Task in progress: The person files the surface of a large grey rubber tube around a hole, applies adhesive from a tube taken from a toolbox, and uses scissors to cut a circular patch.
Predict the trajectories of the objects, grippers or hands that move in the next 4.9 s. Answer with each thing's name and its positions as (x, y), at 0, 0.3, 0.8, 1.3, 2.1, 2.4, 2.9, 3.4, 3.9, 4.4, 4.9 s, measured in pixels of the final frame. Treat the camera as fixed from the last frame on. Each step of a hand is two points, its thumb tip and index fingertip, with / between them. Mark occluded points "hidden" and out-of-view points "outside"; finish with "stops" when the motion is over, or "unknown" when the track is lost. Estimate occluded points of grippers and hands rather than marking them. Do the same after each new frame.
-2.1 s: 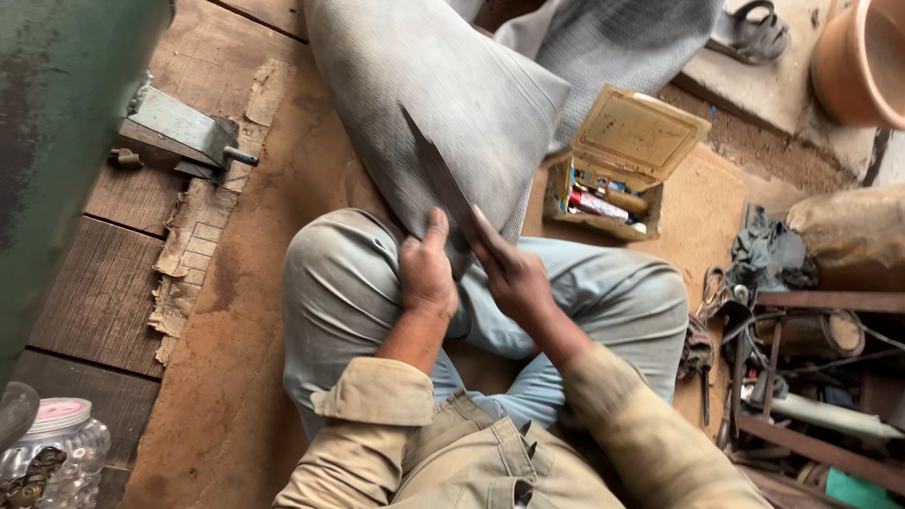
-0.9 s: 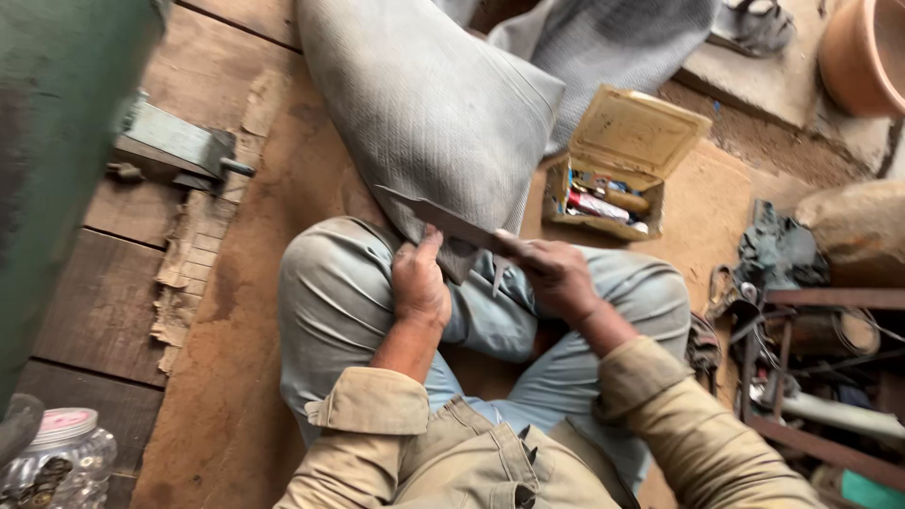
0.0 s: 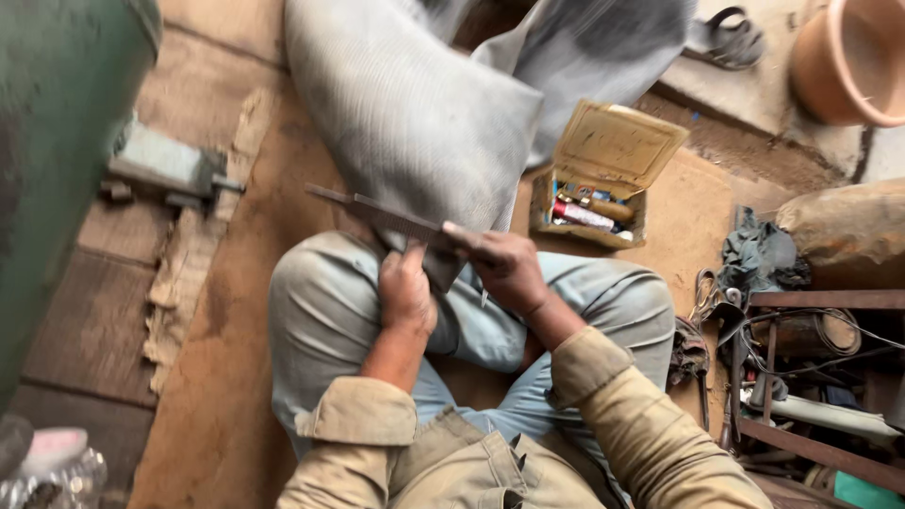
large grey rubber inner tube: (417, 113) (413, 123) (419, 128) (425, 130) (425, 116) stops
flat metal file with an orange spot: (403, 223) (475, 257) (481, 252) (471, 260) (415, 236) (502, 236) (484, 238) (458, 234) (432, 233) (408, 225) (409, 213)
left hand: (415, 241)/(426, 245) (413, 245)/(424, 242) (418, 243)/(426, 236) (416, 246)/(423, 239) (424, 248)/(428, 244) (426, 235)/(435, 231) (428, 236)/(435, 232) (427, 235)/(432, 227) stops
right hand: (470, 256)/(454, 232) (513, 284)/(506, 259) (521, 279)/(514, 254) (517, 283)/(509, 259) (480, 266)/(469, 237) (535, 262)/(531, 237) (522, 262)/(516, 235) (505, 259)/(495, 237) (492, 261)/(481, 238) (472, 253)/(462, 230) (466, 251)/(461, 226)

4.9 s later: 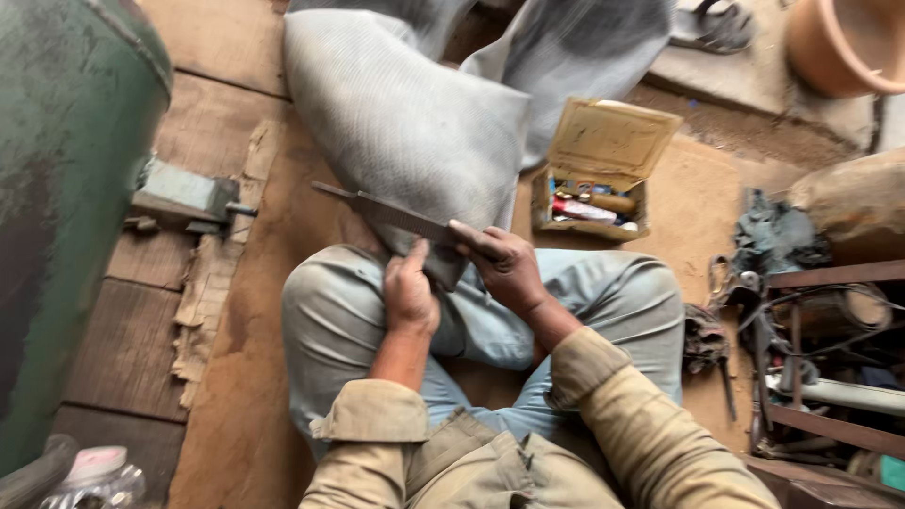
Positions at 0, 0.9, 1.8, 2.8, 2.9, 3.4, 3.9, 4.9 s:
flat metal file with an orange spot: (406, 221) (582, 174) (444, 179) (485, 275) (453, 233) (483, 292) (486, 268) (447, 171)
left hand: (419, 237)/(429, 227) (455, 258)/(449, 228) (451, 263)/(454, 242) (452, 261)/(451, 255) (450, 262)/(451, 261) (451, 276)/(454, 268) (444, 270)/(444, 252) (449, 268)/(451, 269)
right hand: (466, 252)/(459, 228) (594, 218)/(549, 220) (477, 247)/(476, 212) (518, 341)/(513, 301) (485, 295)/(484, 258) (522, 352)/(515, 315) (527, 330)/(521, 293) (483, 237)/(483, 205)

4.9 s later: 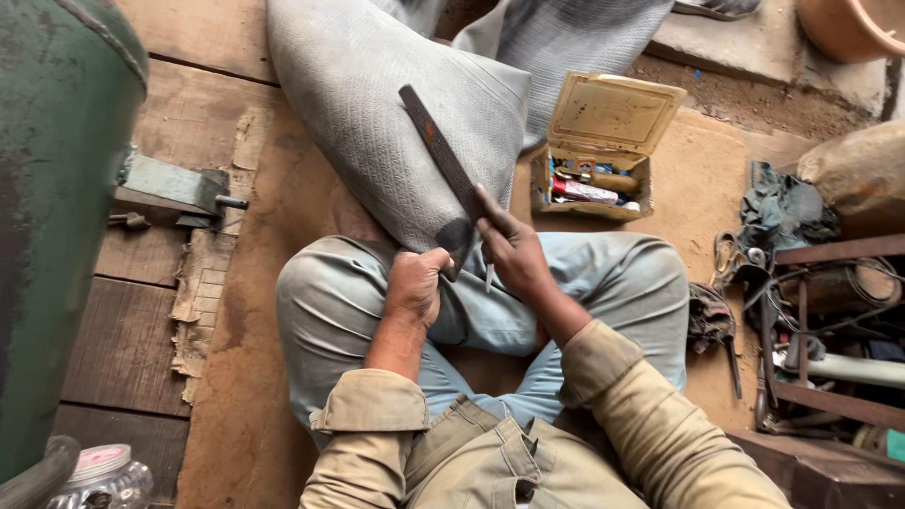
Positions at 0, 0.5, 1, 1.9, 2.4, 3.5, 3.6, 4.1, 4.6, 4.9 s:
flat metal file with an orange spot: (444, 158) (441, 187) (470, 238) (453, 163) (436, 167) (460, 207) (447, 160) (459, 227) (534, 204) (540, 258)
left hand: (449, 260)/(451, 261) (446, 259)/(449, 259) (444, 256)/(445, 257) (444, 257)/(443, 256) (447, 260)/(448, 259) (455, 262)/(456, 265) (457, 262)/(459, 263) (455, 264)/(457, 253) (413, 221)/(439, 210) (393, 222)/(421, 203)
right hand: (484, 227)/(482, 193) (486, 255)/(485, 219) (512, 299)/(509, 261) (490, 235)/(491, 200) (475, 232)/(476, 196) (495, 272)/(496, 238) (481, 230)/(481, 198) (491, 293)/(491, 256) (542, 250)/(531, 245) (517, 258)/(509, 266)

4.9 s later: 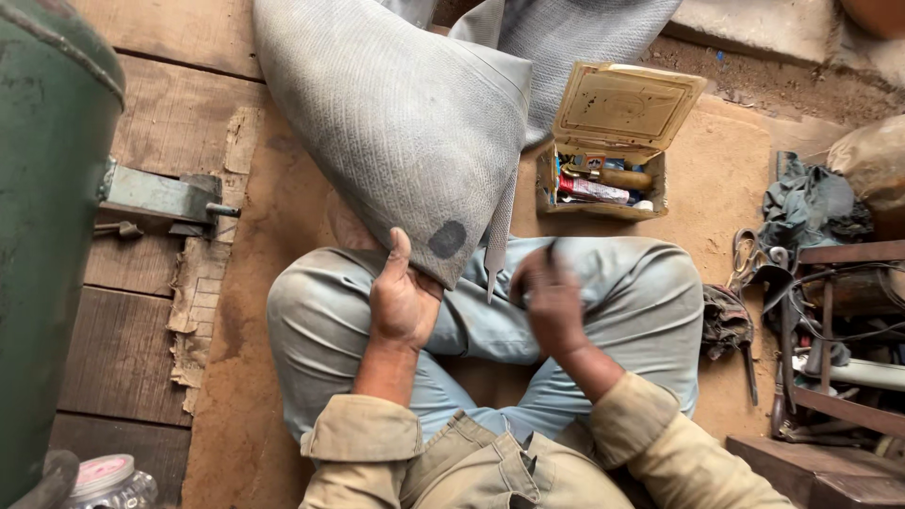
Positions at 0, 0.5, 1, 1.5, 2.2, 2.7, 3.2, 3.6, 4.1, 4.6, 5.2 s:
large grey rubber inner tube: (396, 102) (384, 101) (384, 106) (386, 103) (395, 114) (403, 122) stops
flat metal file with an orange spot: (550, 262) (476, 194) (472, 177) (471, 169) (492, 193) stops
red and white adhesive tube: (594, 189) (594, 189) (594, 189) (594, 189) (594, 189) (582, 199) (583, 202) (627, 155) (631, 157) (662, 140) (607, 135)
left hand: (393, 232)/(422, 208) (377, 216)/(406, 191) (368, 209)/(399, 190) (379, 213)/(407, 187) (402, 228)/(414, 195) (440, 280)/(379, 246) (653, 257)/(611, 206) (642, 250)/(596, 222) (637, 239)/(597, 224) (635, 235)/(597, 222) (631, 234)/(596, 220)
right hand: (525, 263)/(517, 270) (496, 255)/(503, 249) (488, 243)/(498, 248) (490, 240)/(495, 231) (639, 181)/(638, 176) (613, 209)/(620, 201) (596, 212)/(613, 203) (637, 174)/(649, 157) (643, 171)/(654, 153) (692, 148)/(688, 140) (621, 194)/(624, 174)

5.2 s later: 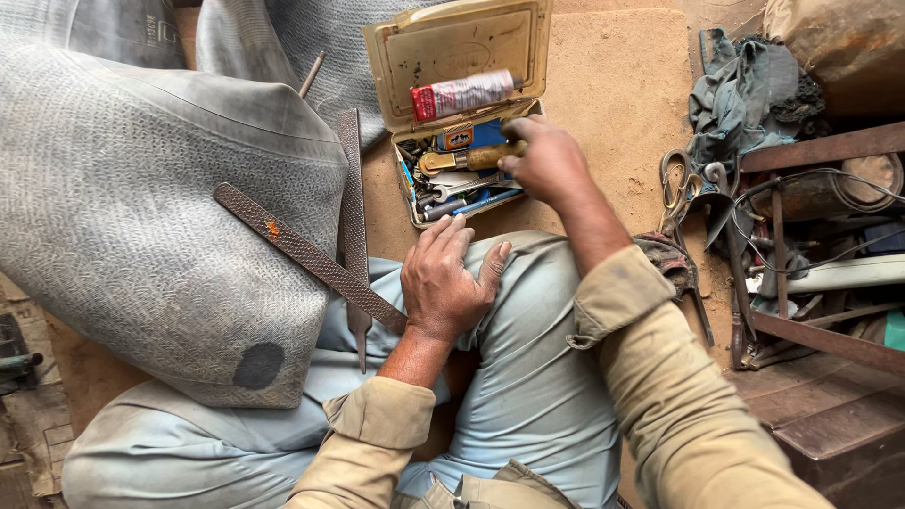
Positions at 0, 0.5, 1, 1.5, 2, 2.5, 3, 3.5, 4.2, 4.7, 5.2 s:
wooden-handled patch roller: (478, 158) (534, 100) (577, 160) (601, 170) stops
bunch of blue-black patch sheets and small spanner: (484, 180) (484, 180) (484, 180) (475, 164) (472, 143) (491, 118) (488, 130) (510, 133) stops
small grey thread spool: hidden hidden hidden hidden hidden hidden hidden hidden (449, 157) (461, 162) (471, 227)
left hand: (507, 249)/(468, 230) (500, 246)/(467, 230) (494, 247)/(467, 237) (488, 246)/(465, 240) (487, 245)/(465, 236) (487, 244)/(465, 236) (489, 244)/(466, 238) (487, 245)/(466, 238) (485, 242)/(465, 232) (477, 241)/(463, 228) (406, 218)/(428, 214)
right hand: (505, 164)/(505, 134) (550, 135)/(559, 108) (583, 181)/(596, 162) (501, 180)/(495, 170) (512, 151)/(511, 139) (541, 125)/(529, 108) (520, 131)/(514, 112) (495, 206)/(483, 193) (469, 187)/(471, 171) (485, 178)/(484, 167) (493, 221)/(485, 226)

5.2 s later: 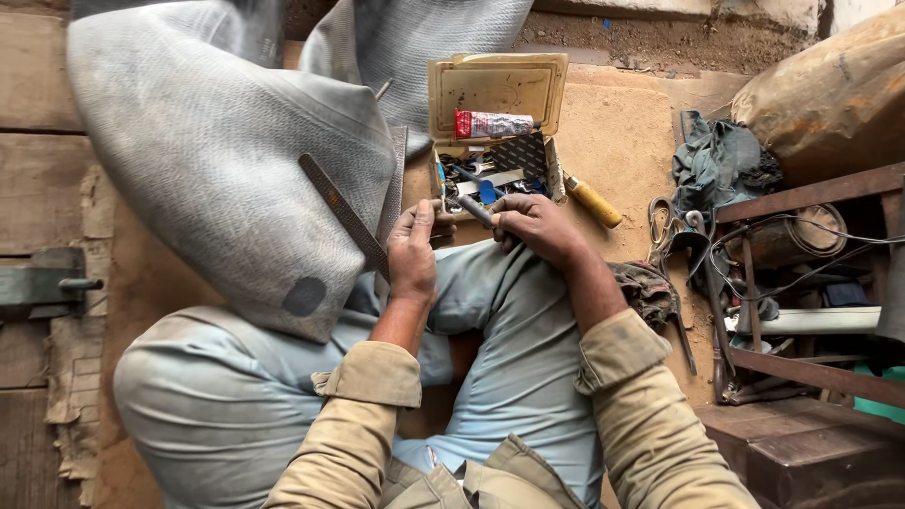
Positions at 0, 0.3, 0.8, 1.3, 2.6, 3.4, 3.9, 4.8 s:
needle with thin thread: hidden (447, 204) (449, 208) (432, 204) (411, 306) (363, 301) (356, 297) (459, 339)
left hand: (424, 205)/(442, 208) (437, 206)/(444, 213) (444, 203)/(447, 212) (411, 190)/(415, 197) (366, 287)/(374, 290) (224, 307)/(231, 312) (185, 311)/(197, 316) (438, 357)/(438, 350)
right hand: (495, 219)/(488, 225) (491, 224)/(485, 227) (492, 225)/(486, 228) (499, 221)/(494, 224) (442, 302)/(438, 304) (495, 290)/(493, 291) (534, 279)/(531, 280) (480, 319)/(477, 317)

